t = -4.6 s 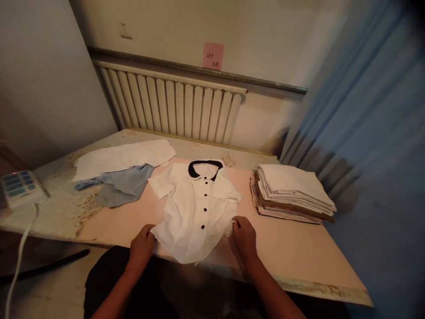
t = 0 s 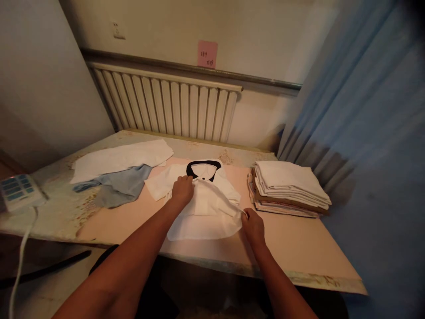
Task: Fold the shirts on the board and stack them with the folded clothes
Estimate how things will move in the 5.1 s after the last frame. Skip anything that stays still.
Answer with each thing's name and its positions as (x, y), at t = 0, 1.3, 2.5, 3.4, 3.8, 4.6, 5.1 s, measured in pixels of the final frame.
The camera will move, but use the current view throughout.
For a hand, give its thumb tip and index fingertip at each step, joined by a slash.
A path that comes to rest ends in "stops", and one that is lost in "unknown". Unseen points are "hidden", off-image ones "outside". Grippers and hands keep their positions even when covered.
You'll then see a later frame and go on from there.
left hand: (193, 183)/(193, 180) (154, 223)/(157, 224) (166, 239)/(169, 236) (181, 221)/(181, 221) (180, 214)/(184, 213) (182, 199)/(185, 188) (179, 234)/(185, 221)
right hand: (246, 214)/(243, 217) (246, 228)/(242, 227) (250, 237)/(248, 232) stops

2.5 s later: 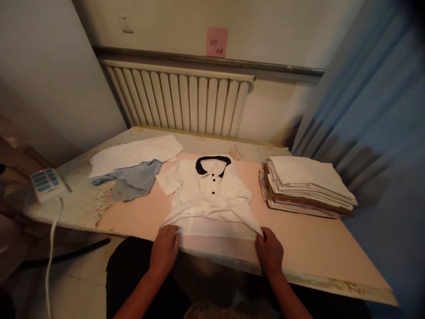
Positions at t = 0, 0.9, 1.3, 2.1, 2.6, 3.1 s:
left hand: (178, 233)/(180, 230) (191, 216)/(192, 215) (190, 209)/(194, 208) (192, 194)/(195, 183) (190, 228)/(196, 216) (191, 229)/(192, 230)

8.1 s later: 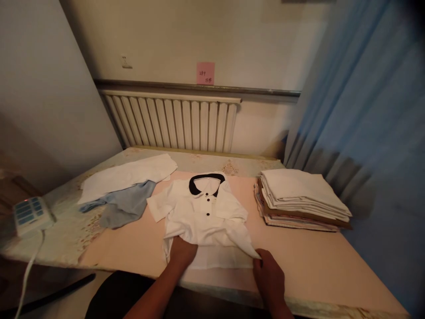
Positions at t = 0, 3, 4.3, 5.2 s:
left hand: (195, 236)/(198, 223) (173, 253)/(168, 241) (162, 251)/(164, 239) (160, 265)/(163, 266)

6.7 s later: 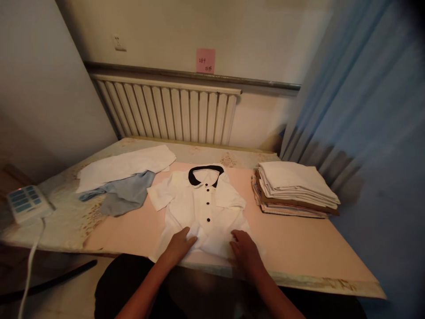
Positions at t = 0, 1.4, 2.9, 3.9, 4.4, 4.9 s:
left hand: (194, 236)/(192, 238) (157, 248)/(157, 251) (151, 251)/(152, 255) (170, 201)/(170, 205) stops
right hand: (235, 243)/(231, 234) (258, 248)/(257, 246) (263, 245)/(261, 248) (242, 209)/(243, 203) unknown

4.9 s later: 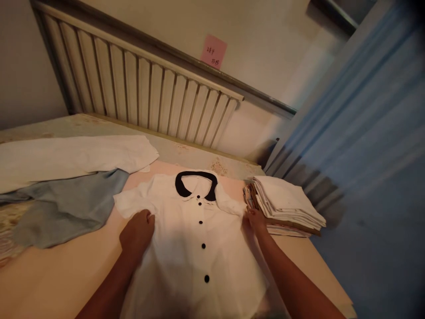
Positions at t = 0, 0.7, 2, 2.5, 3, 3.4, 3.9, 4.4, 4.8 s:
left hand: (153, 214)/(151, 222) (152, 216)/(151, 223) (151, 216)/(151, 224) (151, 216)/(150, 224) (150, 217)/(150, 223) (151, 216)/(151, 223) (150, 217)/(151, 223) (148, 215)/(149, 216) (151, 214)/(147, 207)

